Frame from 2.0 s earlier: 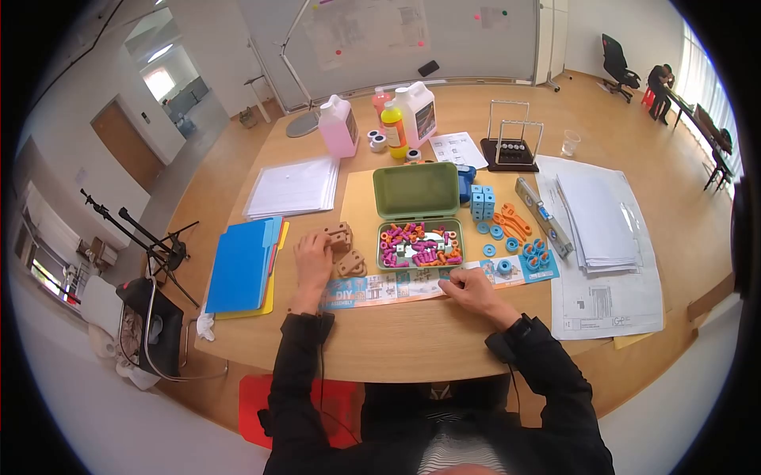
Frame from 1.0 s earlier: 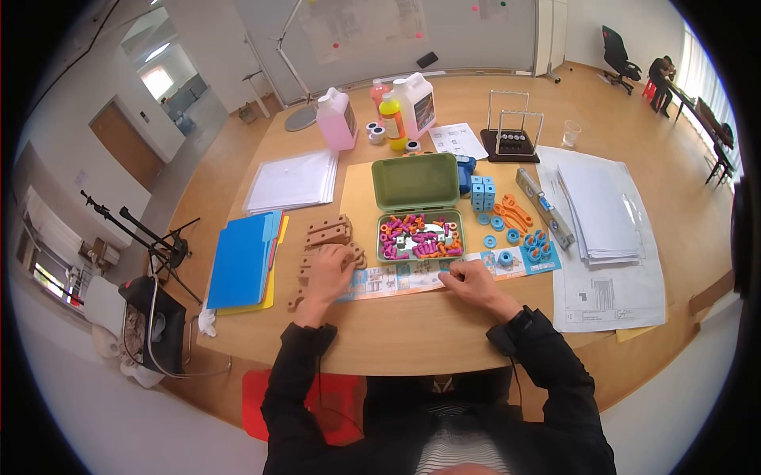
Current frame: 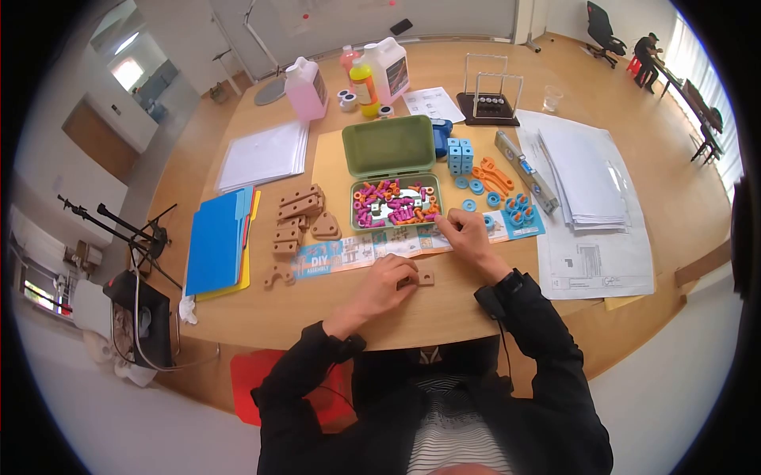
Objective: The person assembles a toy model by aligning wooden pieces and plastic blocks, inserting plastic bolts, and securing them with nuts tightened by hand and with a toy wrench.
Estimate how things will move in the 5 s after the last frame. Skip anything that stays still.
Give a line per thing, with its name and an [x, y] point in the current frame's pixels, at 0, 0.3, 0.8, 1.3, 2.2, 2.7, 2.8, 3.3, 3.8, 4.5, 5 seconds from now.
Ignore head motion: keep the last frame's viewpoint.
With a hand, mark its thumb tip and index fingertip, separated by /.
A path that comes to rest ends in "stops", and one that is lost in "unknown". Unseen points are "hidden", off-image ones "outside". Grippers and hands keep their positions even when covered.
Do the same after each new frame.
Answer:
brown two-hole plate: hidden hidden hidden hidden hidden hidden hidden [397, 294] [424, 296] [418, 296] [418, 296]
left hand: [413, 288]/[414, 281] [413, 289]/[414, 281] [326, 245]/[321, 236] [279, 243]/[284, 230] [284, 242]/[287, 229] [295, 254]/[289, 245] [294, 255]/[289, 246] [391, 300]/[390, 290] [417, 306]/[417, 298] [309, 223]/[304, 219] [291, 244]/[273, 237]

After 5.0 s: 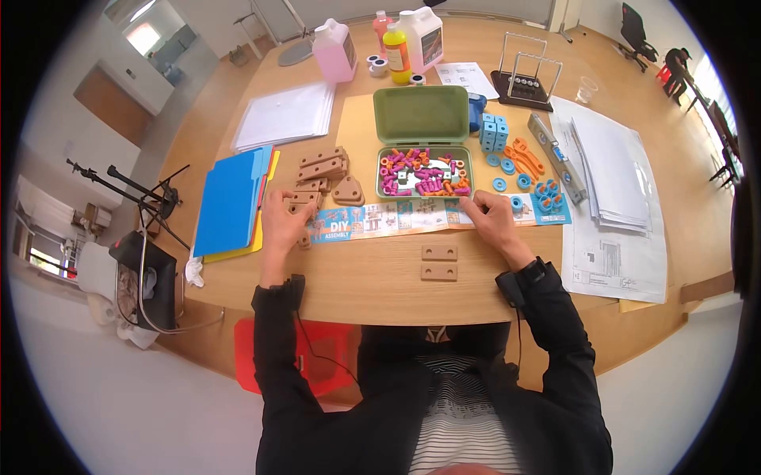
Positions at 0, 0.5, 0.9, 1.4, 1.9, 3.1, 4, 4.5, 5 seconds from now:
brown two-hole plate: [302, 209] [305, 210] [337, 208] [446, 233] [451, 237] [441, 241] stops
brown two-hole plate: hidden hidden hidden hidden hidden hidden [396, 244] [412, 252] [415, 253]
left hand: [311, 207]/[291, 198] [316, 212]/[289, 197] [348, 213]/[330, 198] [454, 235]/[441, 220] [451, 237]/[436, 226] [319, 197]/[298, 190] [397, 253]/[387, 224] [409, 273]/[415, 238] [409, 267]/[413, 232]

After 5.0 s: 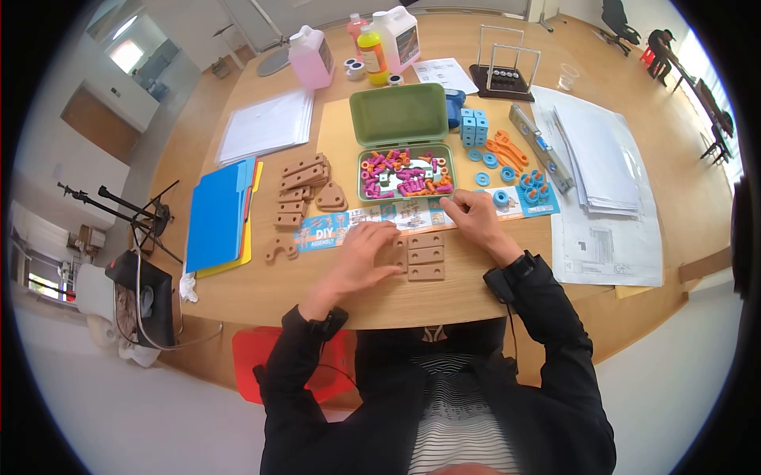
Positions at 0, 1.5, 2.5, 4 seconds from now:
brown triangular plate: [331, 196] [331, 196] [333, 196] [379, 252]
left hand: [395, 269]/[396, 234] [377, 271]/[383, 238] [339, 204]/[324, 191] [380, 267]/[379, 245]

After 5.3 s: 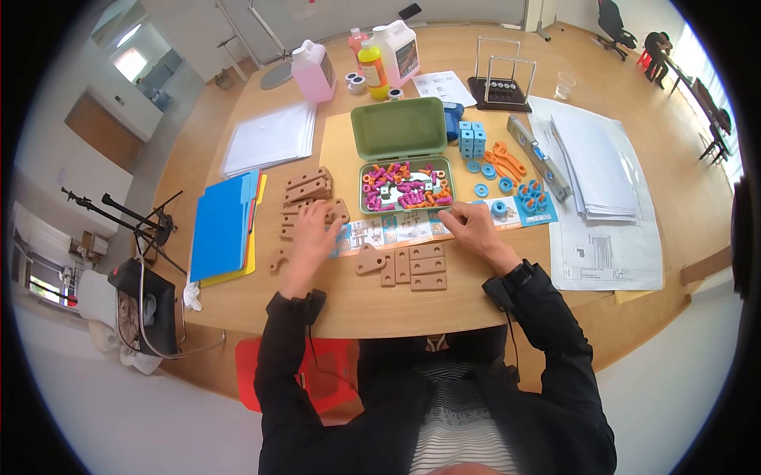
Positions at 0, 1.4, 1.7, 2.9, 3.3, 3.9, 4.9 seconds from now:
brown triangular plate: [338, 211] [403, 234] stops
left hand: [339, 222]/[330, 208] [393, 236]/[396, 226] [396, 239]/[398, 229] [386, 206]/[385, 210] [387, 217]/[384, 218] [394, 229]/[388, 229] [311, 197]/[306, 180]
right hand: [441, 214]/[458, 224] [441, 215]/[457, 226] [440, 217]/[457, 227] [435, 241]/[440, 235] [434, 264]/[434, 242] [434, 260]/[442, 243] [435, 250]/[437, 238]

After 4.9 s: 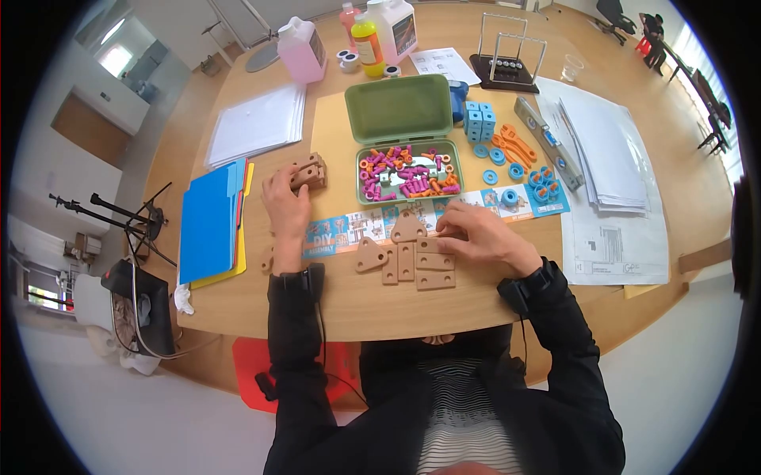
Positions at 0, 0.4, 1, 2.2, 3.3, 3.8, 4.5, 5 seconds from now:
brown three-hole strip: [302, 165] [300, 166] [301, 169] [414, 221] [420, 218] stops
left hand: [303, 187]/[296, 169] [299, 190]/[297, 170] [300, 174]/[300, 165] [412, 213]/[416, 213] [414, 220]/[418, 206] [411, 217]/[413, 206] [417, 222]/[416, 206] [421, 226]/[421, 221]
right hand: [443, 246]/[445, 232] [441, 245]/[444, 234] [440, 253]/[448, 237] [420, 238]/[422, 237] [427, 225]/[422, 221] [424, 234]/[420, 224] [430, 222]/[429, 220] [429, 220]/[430, 216]

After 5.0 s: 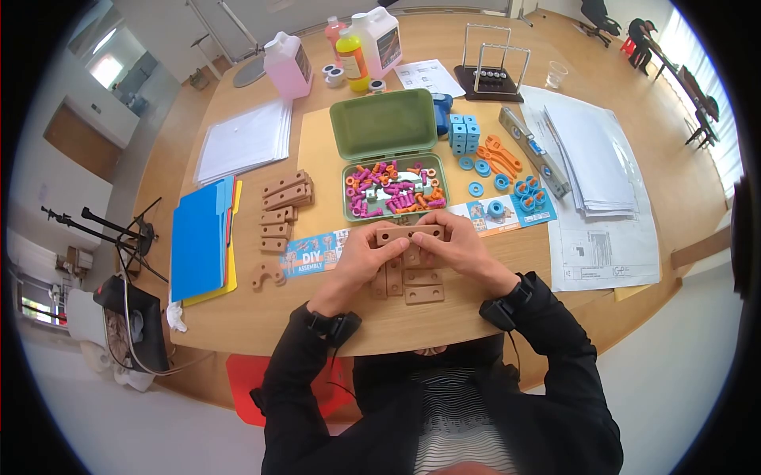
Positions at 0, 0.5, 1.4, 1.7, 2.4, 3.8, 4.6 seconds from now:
right hand: [415, 235]/[416, 231] [413, 241]/[416, 231] [448, 203]/[449, 195] [445, 211]/[443, 192] [442, 213]/[439, 193] [430, 222]/[421, 210] [414, 243]/[408, 232]

